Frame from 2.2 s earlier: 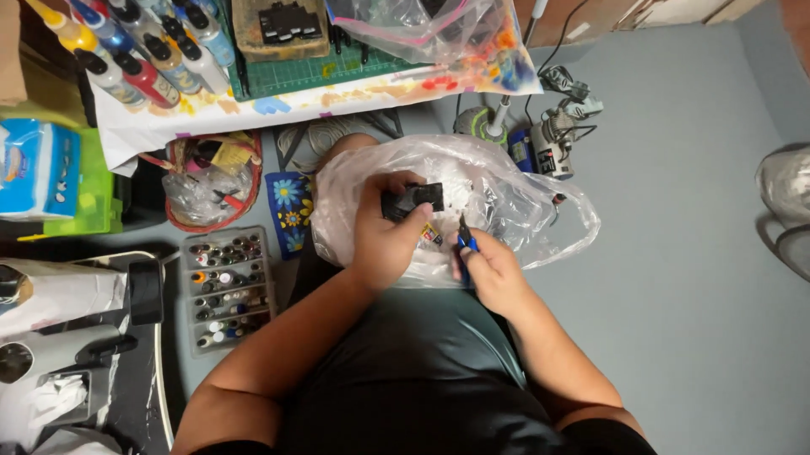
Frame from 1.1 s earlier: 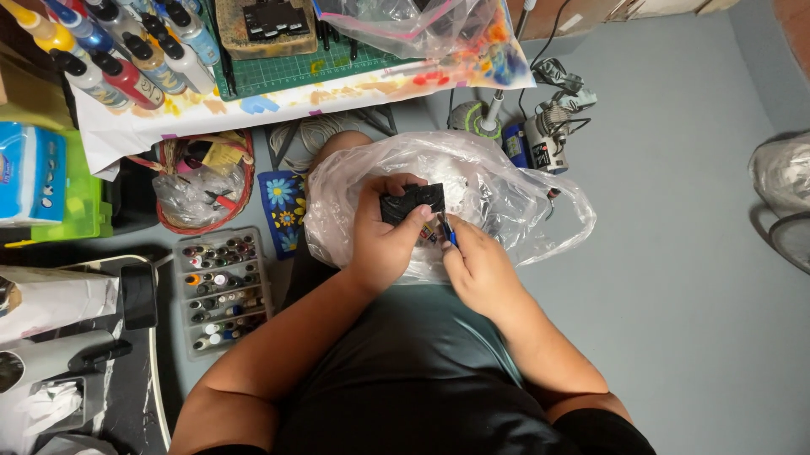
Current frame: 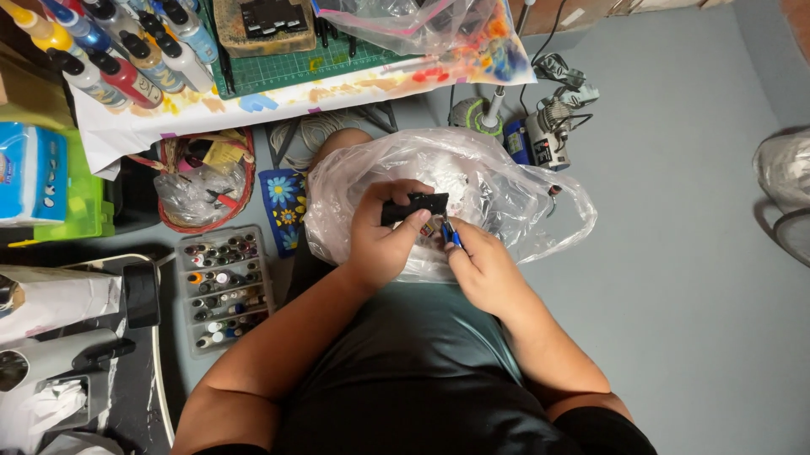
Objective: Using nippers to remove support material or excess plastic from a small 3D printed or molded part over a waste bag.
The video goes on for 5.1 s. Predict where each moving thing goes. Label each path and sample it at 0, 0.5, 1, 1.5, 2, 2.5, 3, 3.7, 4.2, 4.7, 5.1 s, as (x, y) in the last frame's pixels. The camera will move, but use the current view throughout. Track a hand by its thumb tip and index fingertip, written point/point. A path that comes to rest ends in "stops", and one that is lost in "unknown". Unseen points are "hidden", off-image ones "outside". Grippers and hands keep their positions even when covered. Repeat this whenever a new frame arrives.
small flat black plastic part: (415, 206) (422, 216) (406, 197) (414, 205) (413, 207) (407, 191) (422, 212) (423, 227) (424, 232) (427, 237) (426, 240)
blue-handled nippers: (451, 235) (452, 236) (448, 235) (445, 234) (447, 238) (462, 227) (463, 219) (463, 211) (464, 226) stops
left hand: (423, 207)/(400, 204) (431, 216)/(416, 225) (416, 196)/(383, 194) (426, 207)/(397, 211) (423, 207)/(395, 208) (397, 187)/(396, 167) (432, 217)/(426, 178) (427, 207)/(435, 189) (430, 212)/(440, 192) (435, 216)/(445, 199) (434, 221)/(445, 204)
right hand: (453, 244)/(439, 224) (453, 241)/(441, 243) (449, 244)/(428, 231) (445, 243)/(426, 239) (447, 235)/(433, 233) (457, 226)/(458, 196) (459, 217)/(462, 188) (456, 215)/(456, 187) (451, 226)/(446, 207) (453, 226)/(450, 203) (463, 227)/(462, 199)

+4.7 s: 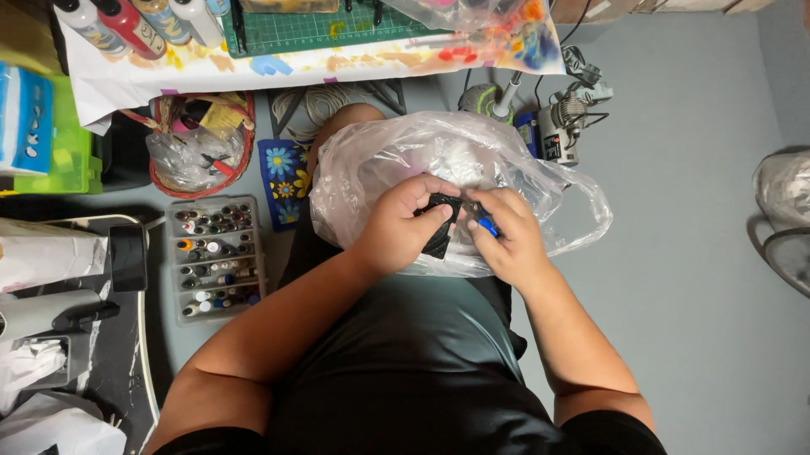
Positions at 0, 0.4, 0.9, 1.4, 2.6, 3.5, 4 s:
small flat black plastic part: (440, 226) (439, 230) (440, 231) (443, 230) (442, 211) (435, 184) (424, 174)
blue-handled nippers: (483, 221) (484, 215) (491, 219) (486, 223) (488, 220) (466, 216) (481, 207)
left hand: (451, 205)/(464, 189) (449, 210)/(462, 194) (451, 211)/(462, 196) (450, 211)/(464, 196) (451, 215)/(460, 190) (428, 165)/(427, 153) (423, 156)/(418, 141)
right hand: (469, 218)/(469, 193) (479, 219)/(481, 190) (478, 214)/(477, 191) (481, 222)/(476, 206) (483, 217)/(484, 200) (446, 207)/(451, 211) (460, 206)/(462, 197)

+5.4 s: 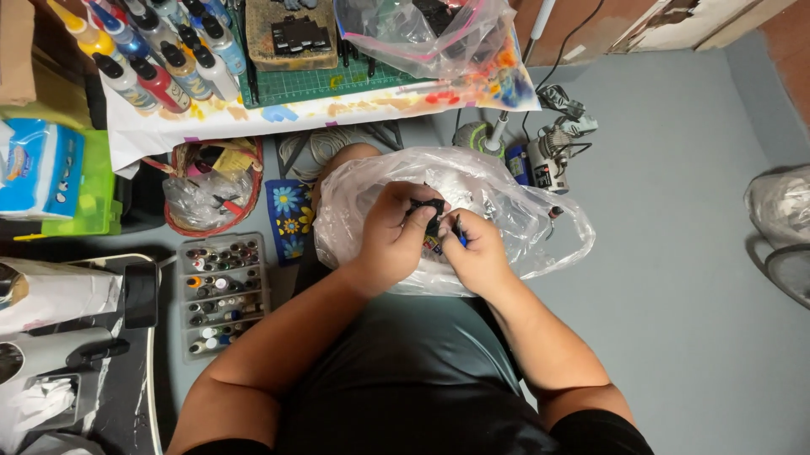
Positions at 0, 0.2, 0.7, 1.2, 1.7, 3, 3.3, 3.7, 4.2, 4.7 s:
small flat black plastic part: (428, 212) (407, 208) (418, 207) (424, 212) (420, 203) (435, 214) (446, 231) (441, 236) (427, 221) (425, 223)
blue-handled nippers: (458, 235) (452, 234) (460, 255) (449, 248) (471, 245) (483, 228) (493, 218) (494, 216) (483, 222) (460, 240)
left hand: (427, 204)/(427, 197) (410, 198)/(404, 191) (418, 198)/(417, 194) (425, 206)/(430, 201) (414, 187)/(416, 173) (433, 220)/(430, 212) (441, 235)/(443, 221) (435, 240)/(433, 230) (420, 226)/(421, 211) (420, 228)/(421, 210)
right hand: (445, 229)/(442, 236) (440, 233)/(438, 240) (451, 263)/(432, 247) (443, 253)/(428, 253) (466, 253)/(444, 232) (460, 227)/(467, 214) (458, 228)/(473, 208) (462, 217)/(483, 204) (459, 226)/(464, 209) (454, 242)/(442, 233)

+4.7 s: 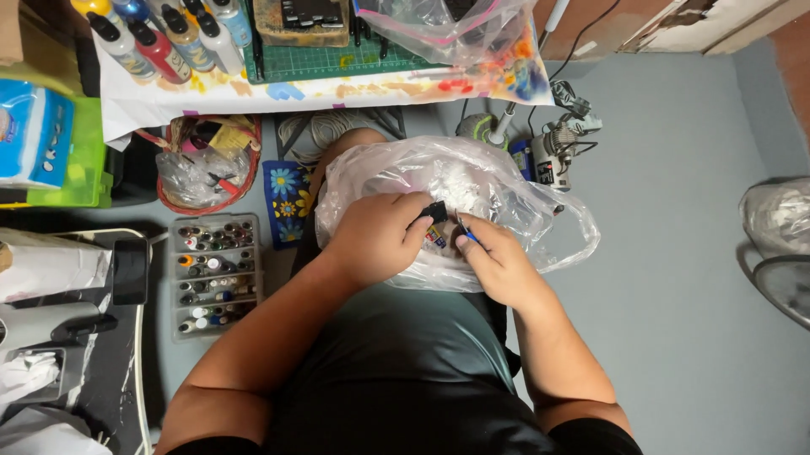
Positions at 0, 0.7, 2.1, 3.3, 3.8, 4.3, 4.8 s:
small flat black plastic part: (433, 214) (435, 219) (434, 209) (448, 235) (452, 240) (452, 244) (453, 252)
blue-handled nippers: (467, 233) (456, 236) (503, 221) (489, 238) (487, 237) (492, 247) (493, 255)
left hand: (428, 219)/(429, 200) (428, 221)/(428, 207) (433, 208)/(441, 200) (444, 229)/(457, 222) (450, 235)/(462, 227) (450, 240)/(462, 226) (452, 246)/(466, 236)
right hand: (461, 235)/(449, 224) (454, 239)/(448, 229) (488, 236)/(501, 192) (484, 244)/(478, 214) (484, 237)/(483, 213) (480, 242)/(475, 218) (481, 251)/(466, 247)

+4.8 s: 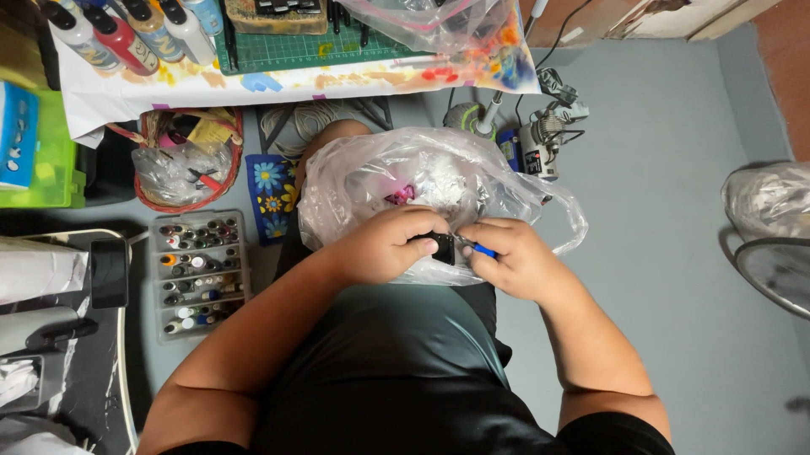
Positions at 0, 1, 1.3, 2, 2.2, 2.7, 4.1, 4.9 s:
small flat black plastic part: (439, 246) (432, 238) (429, 236) (429, 222) (430, 221) (425, 213) (437, 211) (457, 186)
blue-handled nippers: (480, 249) (470, 239) (481, 219) (465, 239) (459, 239) (461, 237) (486, 213) (516, 192)
left hand: (439, 241)/(452, 230) (417, 233)/(425, 229) (419, 232)/(431, 211) (421, 218)/(435, 201) (421, 216)/(435, 199) (420, 212)/(429, 192) (426, 211)/(438, 192) (444, 205)/(455, 162)
right hand: (468, 245)/(452, 241) (462, 236)/(451, 227) (479, 217)/(465, 214) (451, 235)/(443, 214) (447, 236)/(438, 223) (448, 234)/(445, 225) (455, 214)/(468, 205) (485, 189)/(503, 176)

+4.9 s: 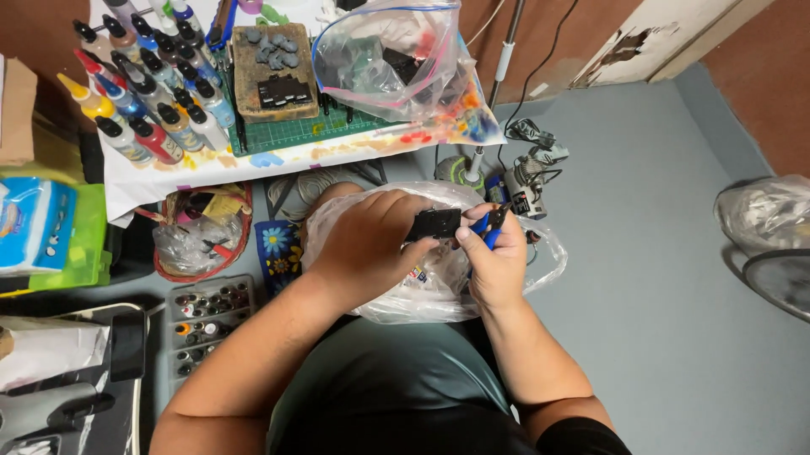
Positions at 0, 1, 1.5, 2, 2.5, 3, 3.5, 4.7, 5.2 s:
small flat black plastic part: (434, 225) (432, 236) (426, 236) (425, 238) (426, 242) (425, 243) (425, 248) (422, 247) (422, 229)
blue-handled nippers: (489, 225) (481, 239) (482, 242) (471, 246) (471, 251) (472, 251) (465, 255) (483, 247) (467, 237)
left hand: (422, 241)/(426, 204) (410, 239)/(427, 212) (403, 238)/(421, 213) (403, 240)/(423, 214) (406, 246)/(421, 223) (405, 248)/(418, 224) (406, 250)/(418, 231) (407, 257)/(412, 231) (414, 241)/(420, 205)
right hand: (461, 226)/(475, 213) (468, 245)/(453, 231) (470, 247)/(454, 239) (460, 248)/(448, 233) (466, 252)/(457, 244) (464, 254)/(451, 249) (463, 254)/(452, 250) (461, 241)/(470, 242) (439, 241)/(454, 226)

